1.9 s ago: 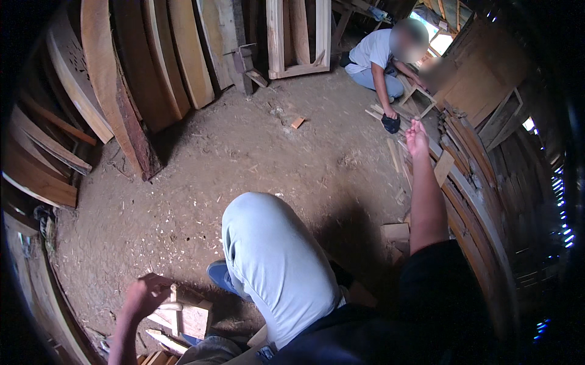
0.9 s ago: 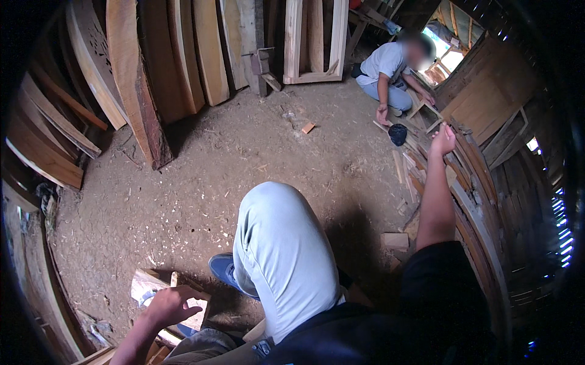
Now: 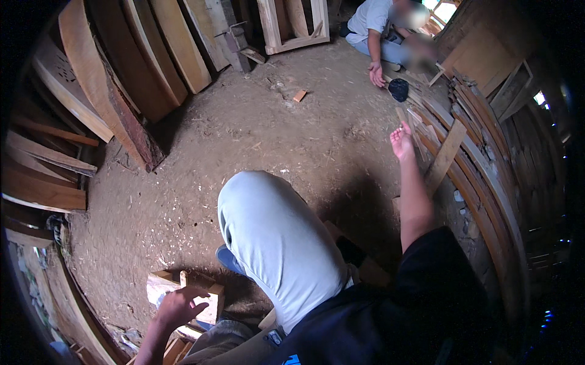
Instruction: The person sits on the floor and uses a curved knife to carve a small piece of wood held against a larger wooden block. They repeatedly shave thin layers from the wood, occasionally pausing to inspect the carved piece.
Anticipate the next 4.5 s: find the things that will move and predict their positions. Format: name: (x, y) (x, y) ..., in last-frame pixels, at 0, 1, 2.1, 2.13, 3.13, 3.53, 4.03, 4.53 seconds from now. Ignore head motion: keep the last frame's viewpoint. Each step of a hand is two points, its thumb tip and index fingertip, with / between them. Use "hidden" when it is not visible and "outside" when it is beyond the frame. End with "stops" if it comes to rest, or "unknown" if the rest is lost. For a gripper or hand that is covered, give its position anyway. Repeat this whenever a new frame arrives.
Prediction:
left hand: (206, 307)/(205, 297) (201, 302)/(199, 293) (196, 300)/(195, 291) (199, 301)/(199, 291) (239, 314)/(241, 303) (217, 294)/(207, 266) (215, 295)/(219, 284) (224, 304)/(228, 293)
right hand: (400, 127)/(403, 119) (407, 96)/(400, 100) (106, 235)/(98, 237) (112, 240)/(99, 243) (163, 239)/(155, 247) (193, 280)/(165, 291) (197, 256)/(198, 250) (182, 257)/(181, 262)

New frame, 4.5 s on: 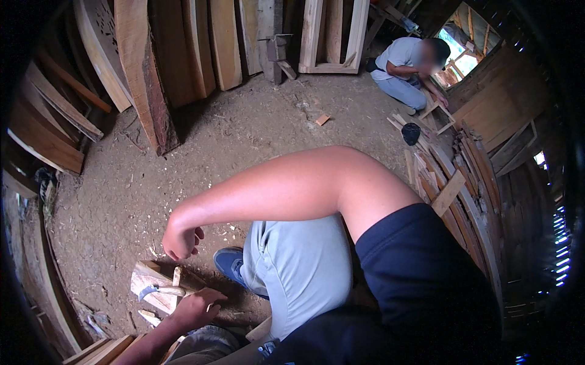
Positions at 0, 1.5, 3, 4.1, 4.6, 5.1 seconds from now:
small brown piece of wood: hidden hidden hidden hidden (162, 311) (124, 289)
left hand: (219, 309)/(225, 299) (222, 316)/(226, 304) (140, 284)/(142, 278) (174, 314)/(172, 314) (164, 314)/(160, 313) (127, 298)/(121, 293)
right hand: (187, 253)/(182, 258) (199, 270)/(198, 261) (202, 225)/(199, 223) (160, 286)/(157, 277) (150, 275)/(147, 269) (128, 291)/(123, 285)

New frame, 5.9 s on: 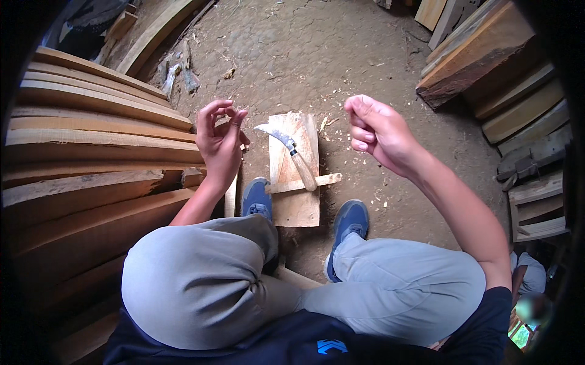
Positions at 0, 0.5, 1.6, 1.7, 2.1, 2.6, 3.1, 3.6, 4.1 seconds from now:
small brown piece of wood: (320, 120) (357, 125) hidden hidden hidden hidden hidden hidden hidden
left hand: (242, 113)/(227, 100) (237, 119)/(229, 111) (242, 128)/(237, 118) (243, 128)/(237, 118) (249, 130)/(241, 118) (283, 119)/(281, 109) (257, 140)/(255, 136) (261, 141)/(258, 142) (261, 142)/(258, 143)
right hand: (354, 102)/(346, 111) (365, 132)/(336, 111) (481, 352)/(480, 361) (479, 350)/(475, 357) (447, 306)/(420, 295) (353, 198)/(305, 218) (429, 259)/(351, 208) (479, 354)/(437, 351) (474, 355)/(445, 352)

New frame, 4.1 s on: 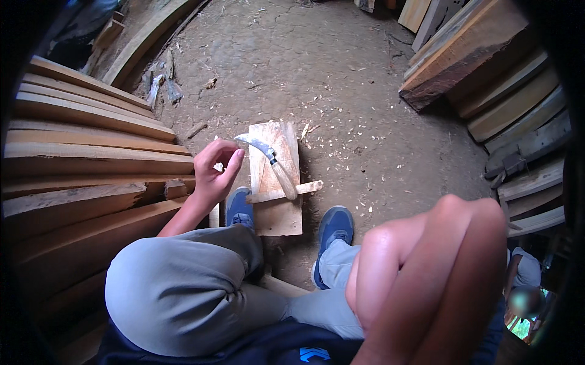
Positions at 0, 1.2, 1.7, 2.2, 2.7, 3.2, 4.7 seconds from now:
left hand: (240, 152)/(237, 153) (274, 160)/(276, 142) (292, 171)/(298, 160) (293, 166)/(292, 154) (298, 176)/(302, 158) (284, 166)/(285, 162) (260, 173)/(260, 173)
right hand: outside (310, 178)/(296, 146) (298, 182)/(297, 144) (301, 180)/(303, 144) (321, 165)/(313, 128) (306, 173)/(300, 158) outside

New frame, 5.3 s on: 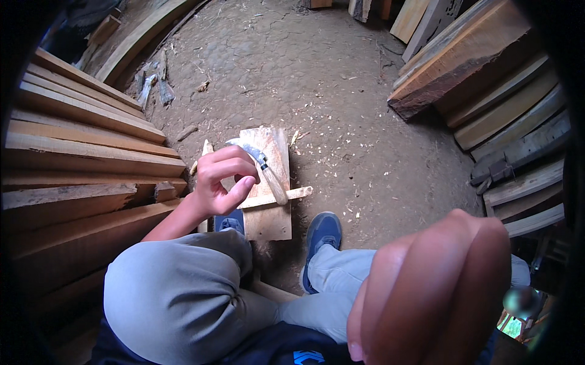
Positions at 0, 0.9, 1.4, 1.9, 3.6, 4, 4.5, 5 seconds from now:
curved knife with wooden handle: (264, 166) (264, 166) (264, 166) (264, 166) (296, 181) (298, 180) (298, 182) (303, 184)
small brown piece of wood: hidden (298, 161) (290, 163) (263, 166) (268, 168) stops
left hand: (252, 178)/(254, 178) (276, 176)/(277, 154) (288, 180)/(280, 161) (265, 169)/(263, 160) (267, 171)/(260, 167) (268, 172)/(261, 169) stops
right hand: outside (307, 162)/(298, 146) (292, 164)/(289, 158) (269, 160)/(268, 158) (302, 185)/(313, 194) (301, 188)/(316, 193) (305, 196)/(316, 199) (305, 197)/(317, 202)

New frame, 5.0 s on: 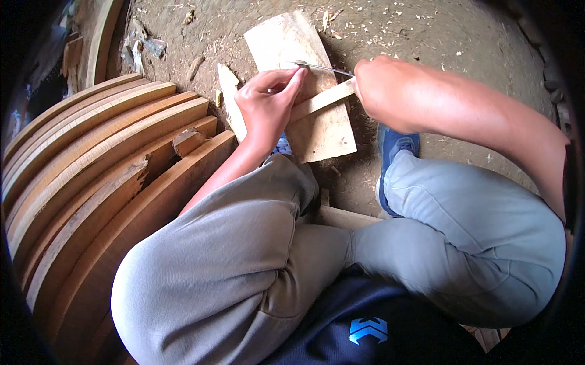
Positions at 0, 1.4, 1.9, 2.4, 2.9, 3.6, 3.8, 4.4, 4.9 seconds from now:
curved knife with wooden handle: (347, 74) (339, 67) (336, 67) (336, 69) (327, 68) stops
right hand: (361, 92)/(379, 96) (387, 91)/(391, 90) (385, 90)/(391, 91) (383, 90)/(398, 93) (386, 97)/(382, 96) (390, 120)/(380, 106) (385, 108)/(377, 100) (383, 114)/(375, 102) (387, 121)/(376, 108)

